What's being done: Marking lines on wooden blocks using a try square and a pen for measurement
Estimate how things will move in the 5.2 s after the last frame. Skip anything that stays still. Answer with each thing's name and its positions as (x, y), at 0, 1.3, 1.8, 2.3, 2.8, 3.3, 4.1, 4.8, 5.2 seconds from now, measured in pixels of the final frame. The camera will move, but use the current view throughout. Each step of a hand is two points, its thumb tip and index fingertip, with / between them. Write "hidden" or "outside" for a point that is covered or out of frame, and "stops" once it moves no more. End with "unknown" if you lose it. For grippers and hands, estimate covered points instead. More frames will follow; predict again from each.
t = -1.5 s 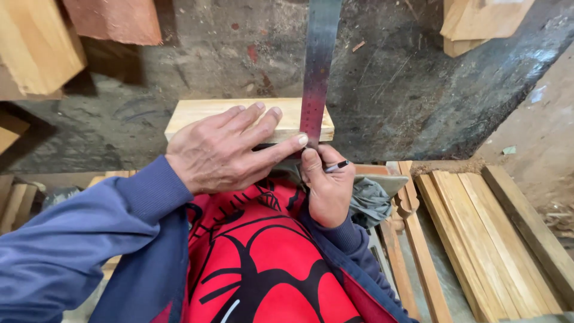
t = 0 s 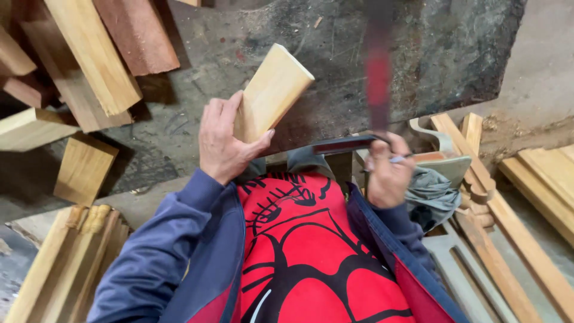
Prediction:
long pale wooden block: (267, 97) (303, 60) (302, 60) (302, 60) (302, 58) (296, 53) (273, 55) stops
steel try square with black handle: (378, 94) (324, 54) (323, 53) (323, 54) (322, 52) (319, 40) (312, 30) (315, 34) (316, 40)
ballpoint pen with black ends: (398, 159) (356, 96) (357, 96) (357, 95) (357, 94) (374, 103) (340, 31) (362, 85) (345, 75)
left hand: (273, 132)/(242, 94) (323, 94)/(328, 65) (324, 93)/(327, 63) (323, 94)/(327, 63) (321, 90)/(328, 62) (321, 87)/(328, 55) (314, 77)/(318, 54) (315, 80)/(320, 56) (311, 93)/(302, 28)
right hand: (382, 139)/(375, 132) (341, 81)/(331, 77) (343, 80)/(331, 76) (343, 79)/(330, 77) (342, 79)/(331, 76) (385, 79)/(360, 74) (334, 32)/(332, 18) (351, 83)/(348, 79) (325, 75)/(325, 77)

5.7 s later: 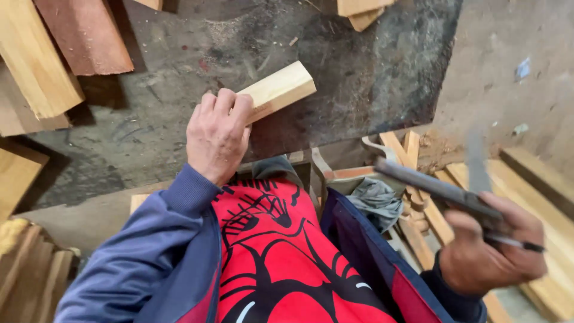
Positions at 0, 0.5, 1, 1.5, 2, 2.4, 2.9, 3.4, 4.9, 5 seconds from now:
steel try square with black handle: (462, 190) (316, 137) (297, 103) (300, 104) (300, 103) (300, 104) (301, 103) (300, 107) stops
ballpoint pen with black ends: (513, 242) (355, 130) (331, 82) (335, 77) (334, 81) (334, 80) (335, 81) (378, 106) (331, 104) (331, 104)
left hand: (240, 121)/(241, 110) (289, 140)/(290, 127) (259, 88)/(260, 76) (265, 84)/(262, 72) (265, 87)/(261, 73) (264, 87)/(261, 75) (267, 87)/(263, 75) (267, 88)/(264, 78) (272, 103)/(275, 75) (275, 102)/(275, 76)
right hand: (447, 206)/(494, 198) (322, 121)/(331, 136) (310, 78)/(305, 68) (312, 76)/(303, 71) (311, 78)/(306, 70) (311, 79)/(305, 70) (311, 80)/(306, 70) (378, 81)/(351, 90) (302, 89)/(305, 83) (303, 90)/(306, 82)

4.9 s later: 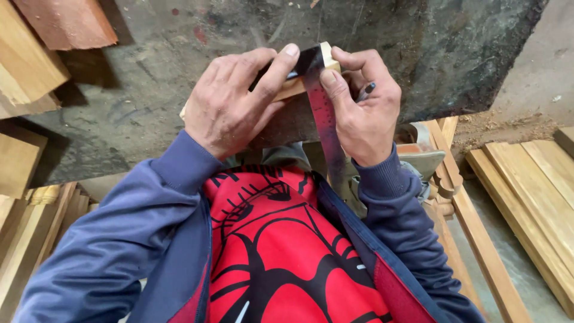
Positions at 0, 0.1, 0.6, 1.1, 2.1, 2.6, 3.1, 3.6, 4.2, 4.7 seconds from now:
long pale wooden block: (269, 90) (268, 87) (266, 85) (271, 84) (284, 92) (277, 86) (279, 83) (279, 89) (265, 103) (277, 81)
steel try square with black handle: (317, 97) (318, 96) (317, 90) (321, 88) (325, 95) (325, 88) (325, 87) (412, 86) (308, 90) (309, 66)
ballpoint pen with black ends: (365, 92) (365, 92) (364, 97) (373, 121) (369, 111) (375, 135) (378, 136) (404, 159) (336, 146) (365, 133)
left hand: (287, 86)/(290, 51) (290, 85)/(291, 53) (291, 87)/(287, 45) (291, 83)/(288, 44) (296, 89)/(293, 50) (294, 89)/(293, 46) (292, 84)/(292, 44) (256, 128)/(240, 54) (260, 140)/(224, 79) (280, 49)/(276, 39)
right hand: (327, 71)/(332, 61) (328, 71)/(333, 60) (329, 70)/(336, 53) (355, 98)/(349, 90) (359, 111)/(362, 100) (368, 129)/(365, 126) (366, 130)/(367, 125) (390, 129)/(372, 126) (318, 123)/(303, 136) (364, 107)/(360, 95)

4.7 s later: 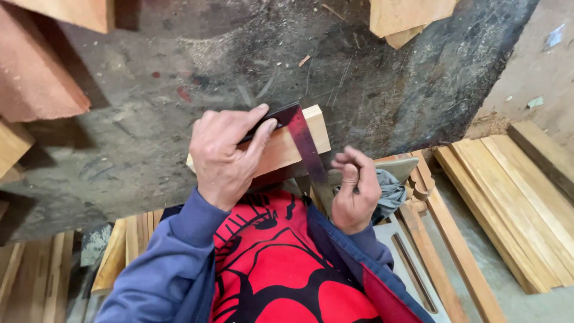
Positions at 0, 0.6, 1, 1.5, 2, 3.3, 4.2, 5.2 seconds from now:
long pale wooden block: (269, 151) (274, 148) (275, 147) (278, 145) (273, 149) (278, 151) (268, 170) (264, 88)
steel try square with black handle: (300, 135) (309, 130) (310, 130) (309, 130) (306, 131) (308, 135) hidden (284, 60)
ballpoint pen with black ends: (355, 189) (350, 164) (351, 164) (397, 180) (337, 156) (360, 200) hidden (332, 121)
left hand: (271, 119)/(266, 110) (281, 117)/(279, 110) (279, 117)/(279, 110) (281, 117)/(279, 110) (279, 117)/(278, 112) (280, 118)/(276, 113) (276, 149)/(292, 150) (293, 116)/(299, 82)
right hand: (354, 166)/(348, 150) (328, 143)/(331, 130) (329, 143)/(331, 130) (398, 159)/(369, 175) (333, 160)/(336, 151) (354, 193)/(352, 196) unknown

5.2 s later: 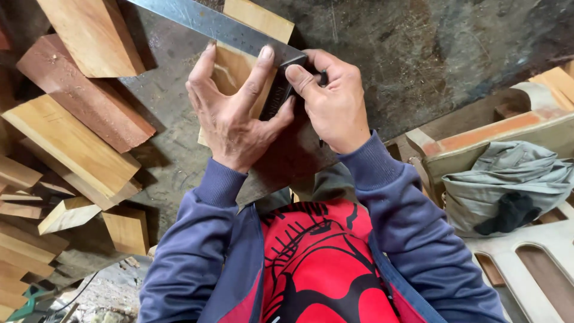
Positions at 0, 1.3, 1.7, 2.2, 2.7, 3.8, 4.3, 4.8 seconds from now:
long pale wooden block: (240, 72) (238, 74) (243, 83) (259, 108) (258, 110) stops
steel try square with black handle: (244, 39) (240, 32) (234, 40) (248, 69) (244, 61) stops
ballpoint pen with black ends: (321, 81) (321, 78) (321, 87) (392, 104) (328, 45) (289, 72) (301, 89) (319, 101)
left hand: (288, 92)/(266, 53) (286, 91)/(262, 52) (284, 96)/(262, 58) (276, 130)/(269, 91) (270, 123)/(270, 87) (274, 117)/(273, 83) stops
right hand: (290, 67)/(286, 72) (289, 65)/(286, 70) (286, 81)/(300, 98) (393, 91)/(379, 63) (355, 48)/(352, 33) (290, 83)/(289, 81) (297, 92)/(299, 94) (316, 107)/(317, 109)

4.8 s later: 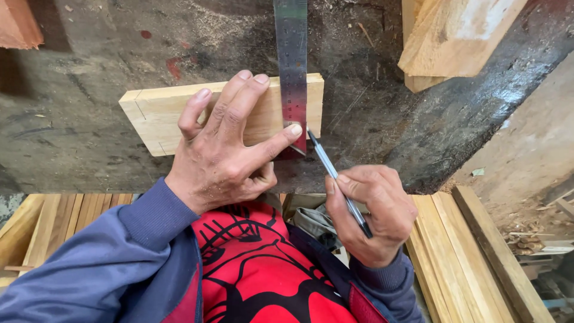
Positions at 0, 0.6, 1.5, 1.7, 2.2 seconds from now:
long pale wooden block: (224, 113) (244, 111) (77, 140) stops
steel try square with black handle: (292, 90) (296, 81) (303, 186) stops
ballpoint pen with black ends: (339, 181) (327, 173) (222, 320) hidden hidden
short golden wooden block: outside outside outside outside (296, 285)
left hand: (266, 154)/(296, 131) (245, 173)/(265, 119) outside outside outside
right hand: (330, 181)/(337, 189) (305, 153)/(303, 153) (185, 291)/(195, 273) (108, 318)/(118, 285) unknown

